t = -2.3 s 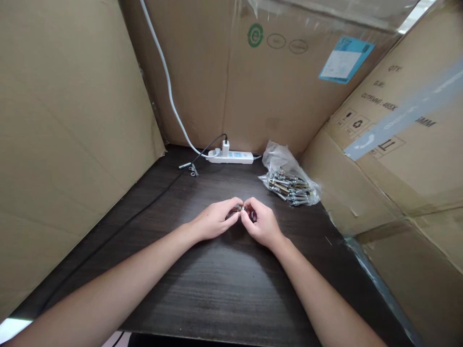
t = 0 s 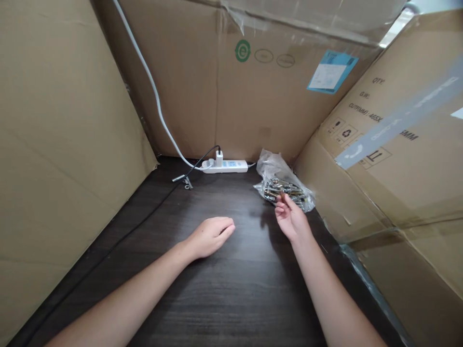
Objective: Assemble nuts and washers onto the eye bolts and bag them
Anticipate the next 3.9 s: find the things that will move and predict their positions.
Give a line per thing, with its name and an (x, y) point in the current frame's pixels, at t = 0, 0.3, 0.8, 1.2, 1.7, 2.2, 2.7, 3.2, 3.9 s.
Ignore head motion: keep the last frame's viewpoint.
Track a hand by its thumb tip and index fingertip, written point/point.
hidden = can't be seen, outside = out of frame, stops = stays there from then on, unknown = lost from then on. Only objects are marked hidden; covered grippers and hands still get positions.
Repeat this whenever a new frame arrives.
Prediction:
brass-sleeved assembled bolt: (281, 198) (282, 191) (282, 181) (281, 182) hidden hidden hidden hidden hidden
silver eye bolt: (188, 181) (188, 181) (188, 181) (188, 181) (188, 181) (188, 181) (198, 192) (246, 213) (236, 219)
silver metal sleeve: (178, 178) (178, 178) (178, 178) (178, 178) (178, 178) (179, 179) (191, 192) (217, 208) (219, 216)
left hand: (235, 227)/(228, 238) (235, 228)/(228, 239) (234, 228)/(227, 238) (232, 227)/(227, 236) (210, 207)/(212, 210) (176, 184)/(179, 176) (190, 193)/(191, 193) (219, 211)/(222, 210) (225, 220)/(228, 218)
right hand: (283, 195)/(281, 195) (284, 195)/(282, 191) (286, 183)/(283, 181) (286, 185)/(281, 182) (283, 183)/(278, 184) (199, 197)/(197, 193) (202, 195)/(199, 189) (251, 219)/(246, 214) (245, 223)/(239, 221)

